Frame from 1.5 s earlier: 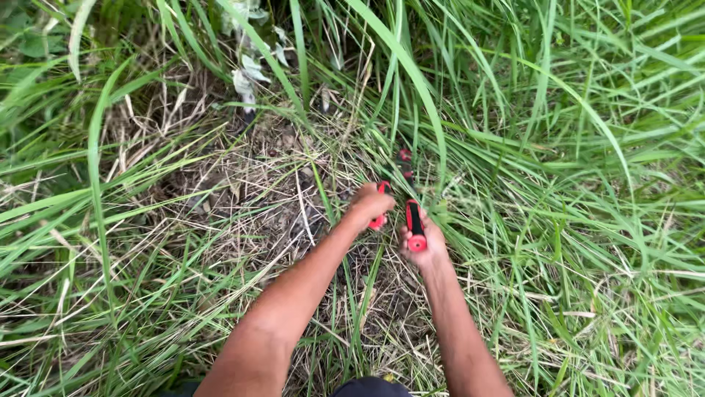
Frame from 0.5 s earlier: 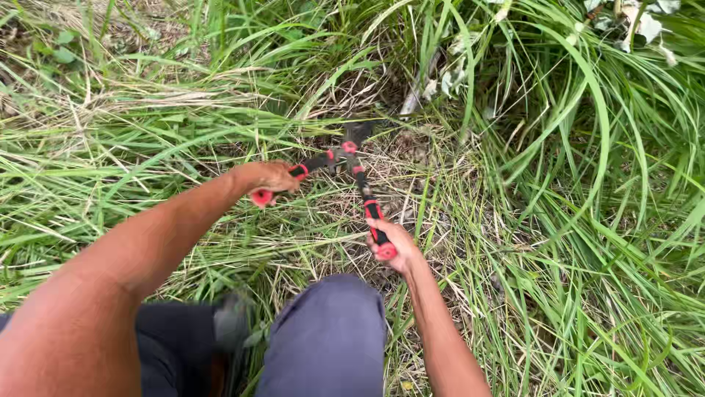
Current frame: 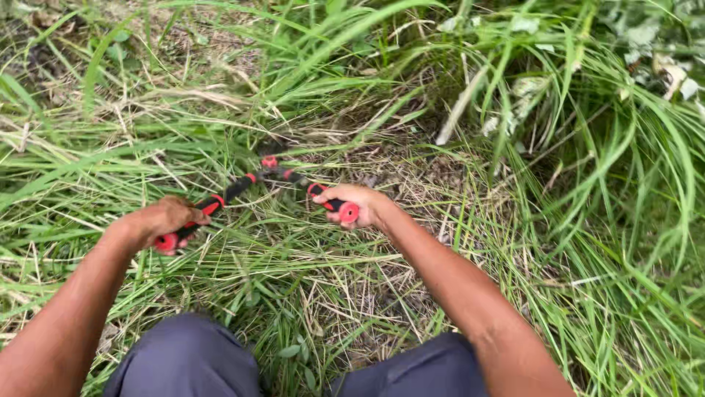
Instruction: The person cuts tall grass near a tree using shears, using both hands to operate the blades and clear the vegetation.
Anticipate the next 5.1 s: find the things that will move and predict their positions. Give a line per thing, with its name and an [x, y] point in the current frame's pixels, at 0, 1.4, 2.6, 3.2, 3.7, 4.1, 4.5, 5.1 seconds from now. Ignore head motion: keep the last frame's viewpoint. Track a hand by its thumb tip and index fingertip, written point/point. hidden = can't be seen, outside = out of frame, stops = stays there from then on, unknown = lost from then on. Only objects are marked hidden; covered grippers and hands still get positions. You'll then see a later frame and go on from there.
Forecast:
red and black hedge shears: [270, 171] [391, 168] [529, 225] [410, 161] [430, 167] [423, 164] [429, 155] [431, 151]
left hand: [212, 220]/[205, 231] [349, 211]/[354, 204] [456, 258]/[464, 235] [354, 215]/[356, 203] [365, 218]/[366, 204] [359, 206]/[360, 196] [364, 197]/[365, 186] [392, 206]/[388, 205]
right hand: [318, 200]/[326, 205] [431, 224]/[437, 235] [493, 312]/[489, 317] [422, 243]/[424, 247] [425, 246]/[427, 251] [418, 236]/[421, 241] [425, 222]/[428, 226] [423, 210]/[423, 213]

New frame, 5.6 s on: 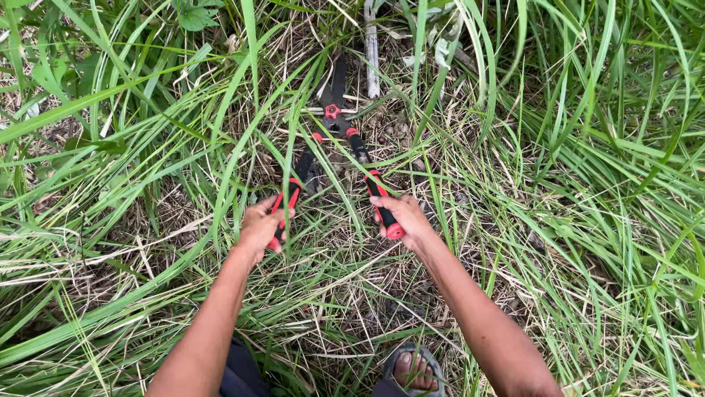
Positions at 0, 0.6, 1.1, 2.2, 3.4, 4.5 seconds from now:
red and black hedge shears: [334, 126] [339, 127] [309, 154] [289, 164] [288, 125] [295, 111]
left hand: [291, 214]/[285, 196] [314, 224]/[307, 208] [301, 255]/[293, 239] [245, 260]/[245, 249] [279, 205]/[275, 200] [298, 192]/[286, 184]
right hand: [373, 199]/[378, 205] [378, 208]/[382, 209] [350, 230]/[359, 223] [331, 240]/[338, 242] [320, 193]/[327, 197] [325, 179]/[326, 184]

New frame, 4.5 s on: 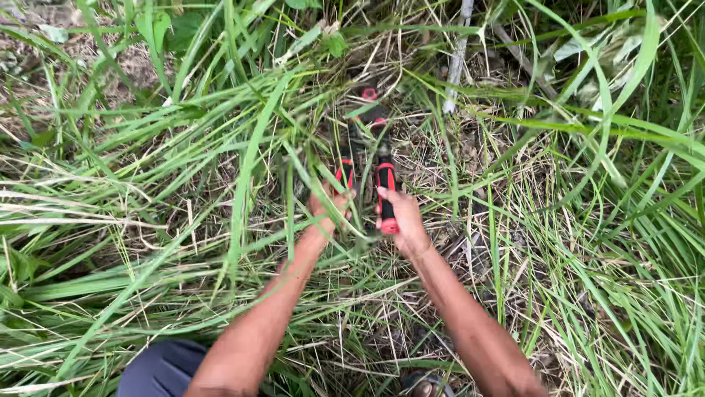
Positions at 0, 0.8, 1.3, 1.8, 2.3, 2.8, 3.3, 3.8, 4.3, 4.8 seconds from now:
red and black hedge shears: [367, 114] [343, 175] [337, 140] [340, 129] [327, 129] [338, 141] [306, 102] [225, 184] [396, 191] [390, 145]
left hand: [348, 195]/[337, 184] [299, 277]/[298, 254] [267, 223]/[269, 209] [331, 222]/[334, 227] [299, 209]/[309, 213] [320, 215]/[324, 221] [319, 256]/[309, 230] [252, 326]/[254, 311] [336, 289]/[333, 284] [352, 236]/[359, 231]
right hand: [383, 190]/[382, 195] [389, 264]/[388, 260] [398, 217]/[401, 224] [359, 211]/[365, 220] [348, 215]/[352, 209] [367, 228]/[370, 223] [359, 256]/[367, 230] [334, 314]/[334, 286] [443, 317]/[444, 307] [424, 232]/[430, 238]

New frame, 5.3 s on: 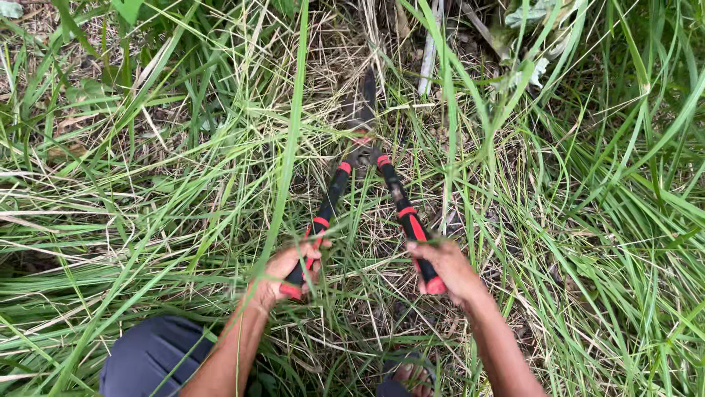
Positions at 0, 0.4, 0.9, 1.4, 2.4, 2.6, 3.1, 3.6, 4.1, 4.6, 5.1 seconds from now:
red and black hedge shears: [362, 152] [359, 125] [330, 131] outside [351, 179] [356, 152] outside outside outside outside outside
left hand: [319, 257]/[327, 249] [324, 204]/[332, 207] [308, 226]/[307, 221] [6, 367]/[26, 325] [261, 292]/[274, 272] [319, 244]/[322, 239] [9, 351]/[32, 310] outside outside outside/[20, 233] [6, 188]/[15, 186]
right hand: [411, 247]/[413, 246] [403, 196]/[403, 204] [360, 224]/[361, 222] [40, 275]/[81, 231] [535, 300]/[526, 288] [440, 217]/[447, 231] [5, 199]/[75, 183] outside [58, 181]/[85, 144] [155, 228]/[179, 164] [2, 301]/[30, 196]

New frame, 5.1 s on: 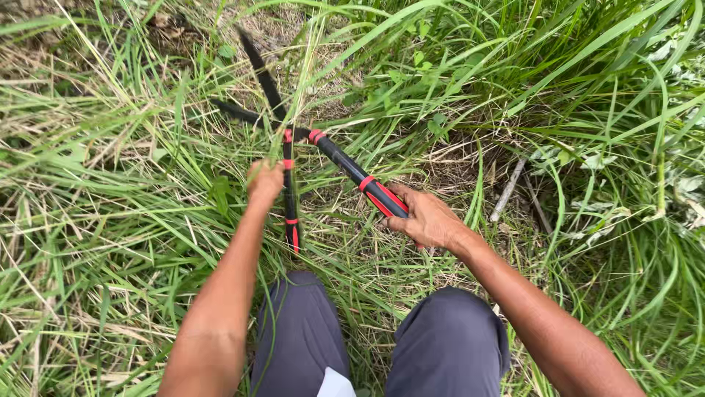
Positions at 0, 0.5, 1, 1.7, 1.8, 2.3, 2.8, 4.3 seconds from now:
red and black hedge shears: [293, 131] [296, 138] [329, 143] [350, 176] [356, 183] [426, 261] [431, 237] [424, 217]
bunch of cut grass: [275, 138] [86, 137] hidden hidden hidden hidden hidden hidden
left hand: [282, 164]/[278, 164] outside [50, 175]/outside [315, 249]/[308, 242] [316, 251]/[308, 242] [348, 282]/[342, 270] [387, 292]/[379, 283] [396, 277]/[393, 277]
right hand: [386, 223]/[393, 187] [382, 212]/[382, 184] [398, 214]/[399, 194] [442, 309]/[442, 269] [454, 315]/[454, 275] [471, 348]/[474, 332] [470, 314]/[469, 323] [442, 271]/[433, 284]

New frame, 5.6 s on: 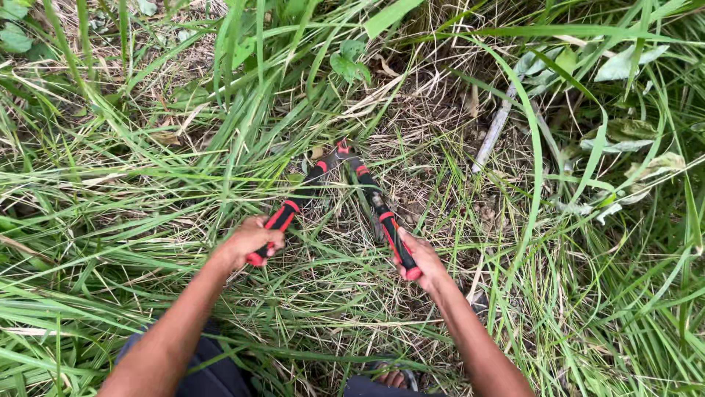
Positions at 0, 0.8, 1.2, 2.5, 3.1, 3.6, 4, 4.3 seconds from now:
red and black hedge shears: [342, 158] [339, 133] [352, 153] [390, 176] [416, 127] [430, 133] [410, 128] [408, 145]
left hand: [284, 241]/[281, 232] [307, 203]/[302, 201] [316, 229]/[313, 226] [322, 265]/[322, 257] [371, 194]/[365, 195] [401, 204]/[395, 205] [362, 193]/[355, 189] [357, 225]/[353, 218]
right hand: [399, 227]/[392, 244] [384, 185]/[375, 203] [379, 219]/[369, 231] [433, 272]/[425, 284] [452, 192]/[441, 207] [449, 194]/[439, 208] [430, 202]/[415, 214] [440, 234]/[426, 246]

